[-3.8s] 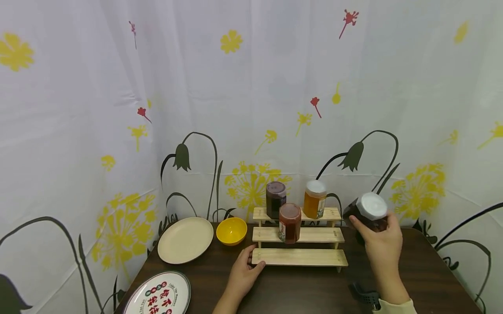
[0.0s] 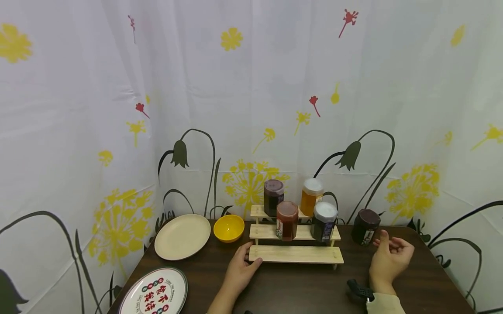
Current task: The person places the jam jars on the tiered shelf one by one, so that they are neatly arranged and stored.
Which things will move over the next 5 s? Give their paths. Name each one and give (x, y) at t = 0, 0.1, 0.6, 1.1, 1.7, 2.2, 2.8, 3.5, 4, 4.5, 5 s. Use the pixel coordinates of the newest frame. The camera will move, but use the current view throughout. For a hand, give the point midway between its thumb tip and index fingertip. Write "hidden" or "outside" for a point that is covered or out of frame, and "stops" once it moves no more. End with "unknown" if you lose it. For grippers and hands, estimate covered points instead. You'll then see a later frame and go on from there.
dark jam jar with dark purple lid: (365, 227) (365, 227) (365, 227) (366, 225) (366, 225) (367, 227) (376, 230) (384, 235) (383, 237) (361, 223) (325, 230)
right hand: (375, 232) (375, 231) (374, 226) (359, 223) (354, 225) (353, 227) (363, 227) (372, 231) (370, 235) (348, 226) (311, 235)

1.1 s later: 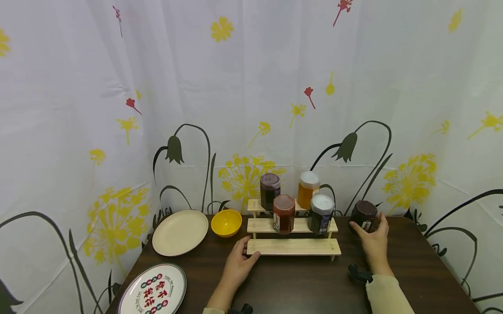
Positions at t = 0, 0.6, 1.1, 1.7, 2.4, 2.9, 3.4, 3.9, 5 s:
dark jam jar with dark purple lid: (363, 217) (363, 217) (364, 219) (373, 222) (381, 227) (379, 230) (357, 217) (321, 224) (302, 236)
right hand: (356, 216) (352, 217) (351, 219) (360, 219) (369, 223) (366, 227) (345, 219) (308, 229) (292, 238)

